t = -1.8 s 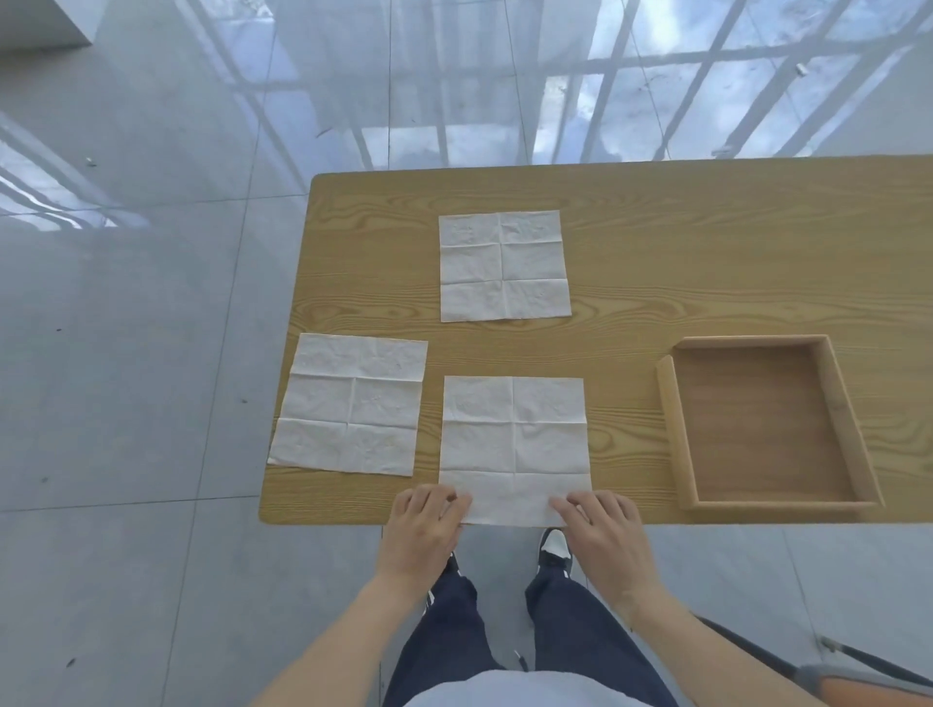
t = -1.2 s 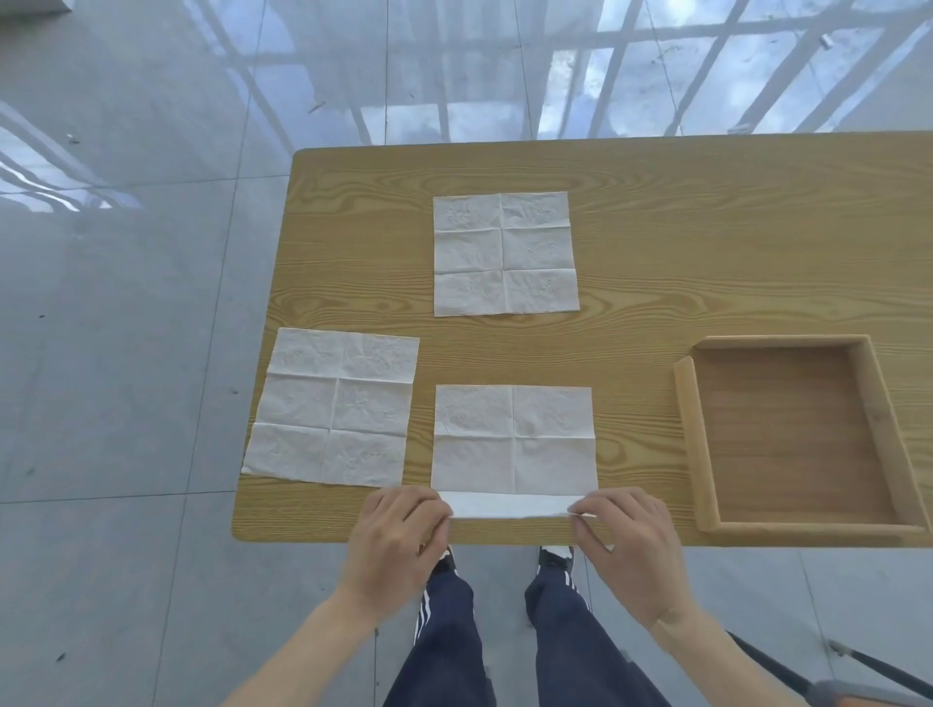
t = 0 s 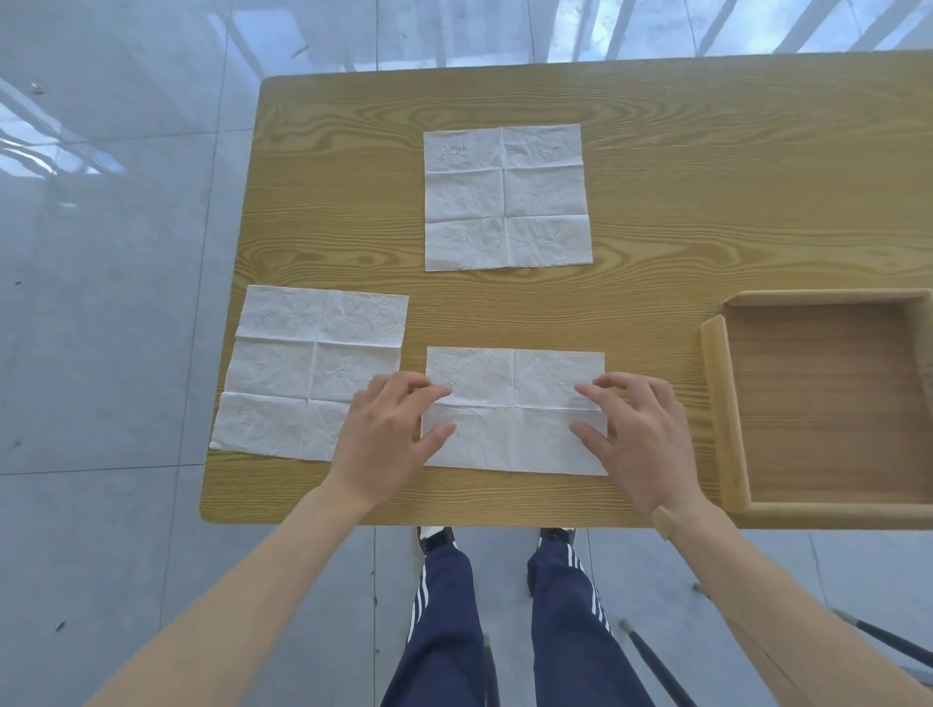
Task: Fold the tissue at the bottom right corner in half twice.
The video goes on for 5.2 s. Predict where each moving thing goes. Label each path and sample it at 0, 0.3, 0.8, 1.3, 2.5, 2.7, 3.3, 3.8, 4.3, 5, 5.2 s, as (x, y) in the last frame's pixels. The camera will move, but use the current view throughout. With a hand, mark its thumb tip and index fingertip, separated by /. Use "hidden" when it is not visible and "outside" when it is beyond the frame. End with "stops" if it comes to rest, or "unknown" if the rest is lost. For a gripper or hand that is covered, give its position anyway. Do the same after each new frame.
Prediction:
white paper tissue: (515, 410) (513, 411) (514, 409) (513, 407) (517, 420) (516, 423) (520, 429) (520, 429) (521, 417) (562, 413) (572, 422)
left hand: (445, 424)/(440, 393) (443, 417)/(439, 398) (445, 406)/(445, 394) (442, 394)/(440, 393) (521, 446)/(505, 395) (527, 452)/(505, 398) (474, 435)/(450, 382) (444, 414)/(436, 397) (456, 399)/(460, 364) (613, 417)/(599, 380) (592, 413)/(584, 388)
right hand: (580, 426)/(584, 394) (579, 425)/(582, 409) (582, 420)/(585, 421) (592, 409)/(593, 410) (524, 444)/(533, 390) (519, 440)/(535, 388) (590, 439)/(622, 385) (595, 457)/(635, 402) (589, 463)/(635, 402) stops

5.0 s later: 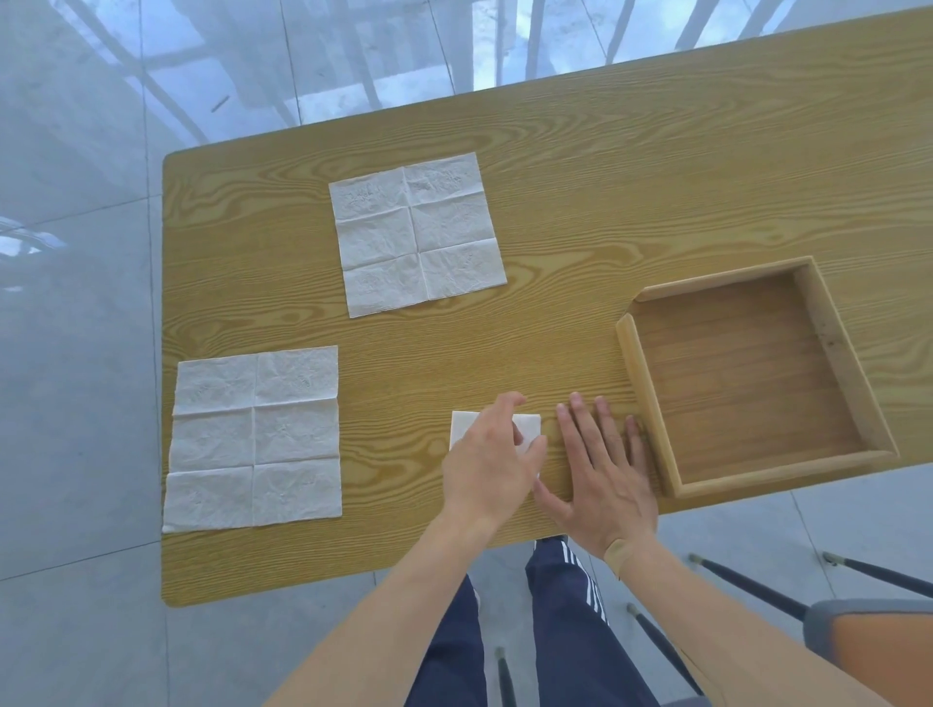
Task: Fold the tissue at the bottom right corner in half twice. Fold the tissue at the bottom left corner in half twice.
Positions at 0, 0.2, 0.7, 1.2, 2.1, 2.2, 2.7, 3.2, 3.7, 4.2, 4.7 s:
white paper tissue: (496, 434) (505, 442) (496, 443) (491, 412) stops
white paper tissue: (254, 437) (254, 437) (254, 437) (254, 437) (254, 437) (254, 437) (255, 436) (293, 498) (301, 498) (285, 488) (290, 473)
left hand: (542, 430)/(526, 396) (522, 430)/(513, 406) (461, 503)/(464, 453) (466, 476)/(463, 433) (292, 581)/(279, 548) (260, 590)/(249, 554) (237, 595)/(203, 523) (236, 617)/(238, 590) (246, 621)/(237, 586) (210, 568)/(211, 562) (210, 510)/(206, 506)
right hand: (532, 475)/(569, 407) (531, 477)/(569, 406) (526, 513)/(525, 449) (526, 467)/(522, 415) (368, 554)/(369, 518) (348, 563)/(348, 521) (317, 591)/(304, 516) (399, 561)/(354, 548) (370, 557)/(361, 562) (375, 537)/(373, 537) (350, 476)/(350, 476)

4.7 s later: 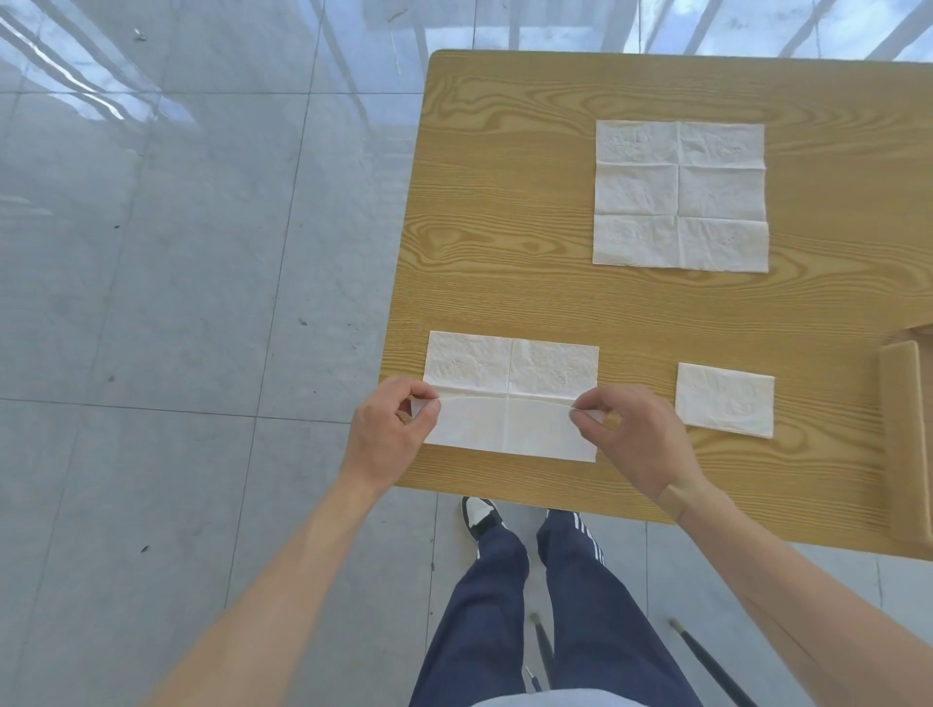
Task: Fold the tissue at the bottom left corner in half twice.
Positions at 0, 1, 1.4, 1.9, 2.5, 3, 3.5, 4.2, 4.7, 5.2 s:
white paper tissue: (509, 395) (510, 392) (509, 392) (509, 394) (515, 349) (515, 399) stops
left hand: (433, 405)/(434, 401) (438, 397)/(432, 370) (440, 395)/(436, 381) (439, 393)/(436, 390) (432, 351)/(432, 353) (437, 421)/(438, 424) (520, 417)/(503, 375) (473, 426)/(448, 377) (457, 416)/(435, 363) (443, 400)/(435, 379)
right hand: (577, 415)/(577, 416) (579, 410)/(584, 382) (581, 403)/(583, 398) (581, 404)/(585, 404) (603, 358)/(606, 359) (595, 427)/(597, 425) (534, 418)/(533, 372) (568, 414)/(587, 363) (593, 434)/(612, 382) (603, 454)/(623, 400)

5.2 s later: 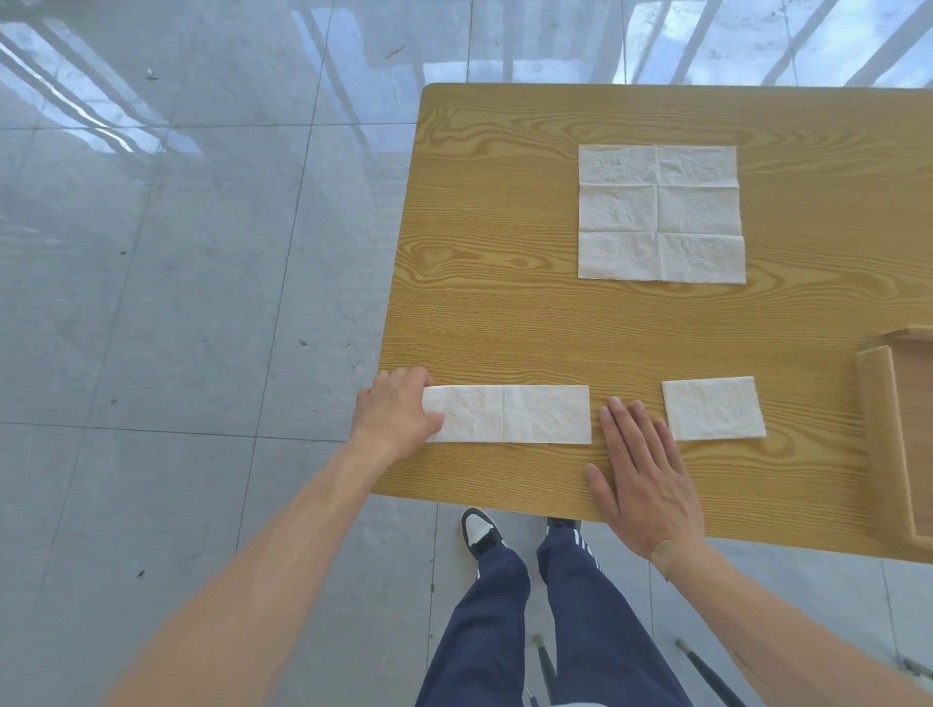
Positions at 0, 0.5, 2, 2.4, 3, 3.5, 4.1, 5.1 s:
white paper tissue: (506, 414) (520, 403) (544, 413) (545, 415) (582, 435) (693, 427) (717, 408) (712, 406)
left hand: (436, 412)/(429, 391) (469, 383)/(462, 383) (516, 399)/(511, 374) (508, 400)/(510, 391) (548, 421)/(548, 417) (652, 408)/(651, 401) (684, 412)/(678, 407) (677, 405)/(661, 411)
right hand: (594, 462)/(613, 408) (592, 462)/(613, 410) (561, 422)/(571, 379) (558, 417)/(567, 386) (611, 435)/(614, 432) (729, 422)/(738, 413) (757, 402)/(761, 396) (753, 397)/(763, 392)

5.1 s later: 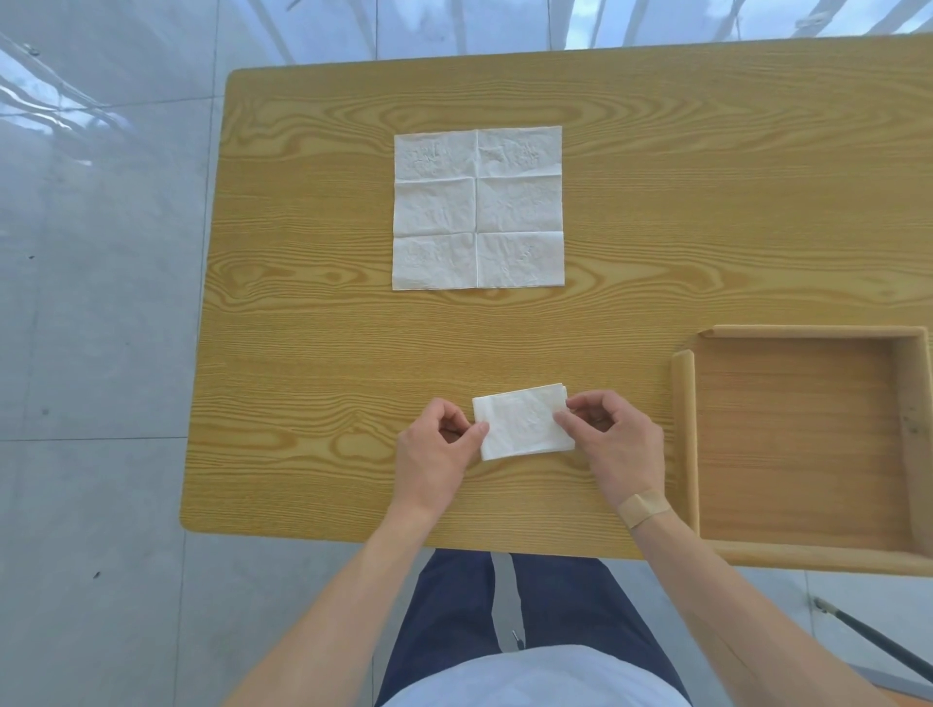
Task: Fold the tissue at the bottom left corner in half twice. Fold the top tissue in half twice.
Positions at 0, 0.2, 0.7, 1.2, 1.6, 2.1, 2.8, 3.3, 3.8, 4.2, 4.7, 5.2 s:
white paper tissue: (477, 207) (477, 207) (477, 207) (477, 207) (477, 207) (477, 207) (477, 213) (481, 223) (461, 229) (460, 228) (466, 239) (469, 242)
left hand: (484, 424)/(465, 433) (484, 425)/(466, 434) (485, 424)/(467, 436) (488, 423)/(466, 434) (455, 390)/(442, 391) (388, 310)/(386, 282) (404, 293)/(399, 282) (403, 292)/(404, 288) (382, 282)/(383, 273) (387, 279)/(380, 253) (387, 245)/(385, 241) (392, 250)/(383, 233)
right hand: (559, 411)/(567, 406) (559, 411)/(568, 406) (562, 412)/(569, 408) (565, 415)/(571, 403) (566, 380)/(575, 363) (524, 320)/(531, 295) (540, 291)/(539, 282) (539, 314)/(547, 289) (539, 302)/(535, 293) (522, 264)/(522, 261) (529, 249)/(533, 249) (536, 253)/(553, 226)

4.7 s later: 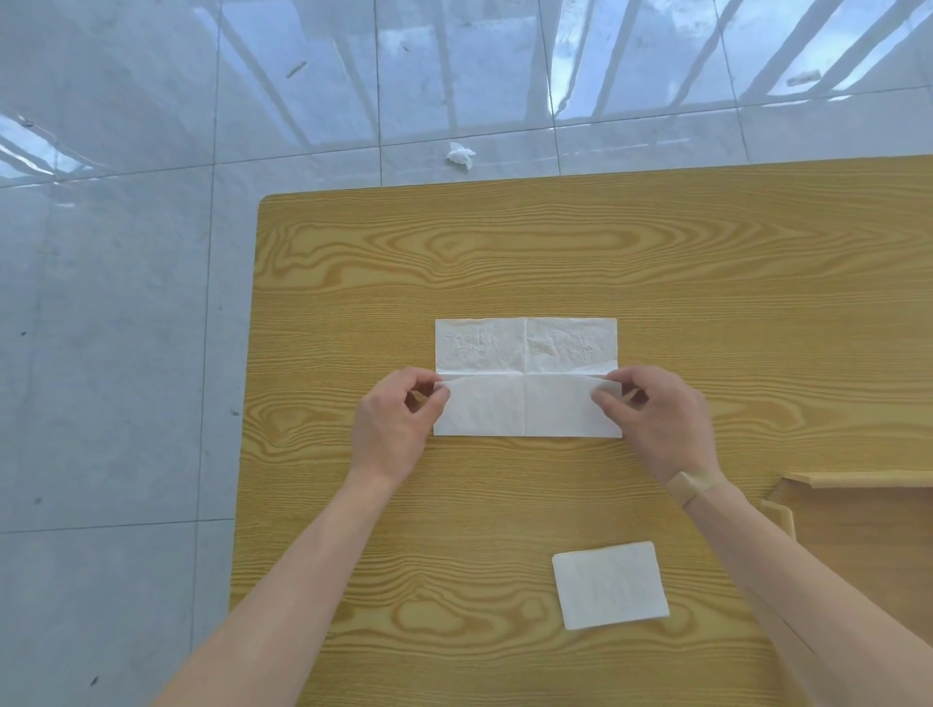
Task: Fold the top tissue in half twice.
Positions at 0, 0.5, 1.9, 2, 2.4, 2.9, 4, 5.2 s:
white paper tissue: (526, 376) (528, 375) (527, 366) (529, 361) (527, 386) (523, 390) (517, 389) (506, 390)
left hand: (444, 389)/(442, 385) (448, 392)/(436, 371) (443, 365)/(444, 361) (445, 360)/(445, 357) (447, 358)/(445, 359) (442, 369)/(433, 352) (459, 412)/(441, 361) (423, 388)/(420, 373)
right hand: (599, 391)/(603, 391) (604, 392)/(620, 362) (614, 375)/(616, 368) (618, 371)/(620, 365) (614, 370)/(616, 364) (593, 374)/(600, 346) (572, 395)/(589, 342) (618, 426)/(648, 374)

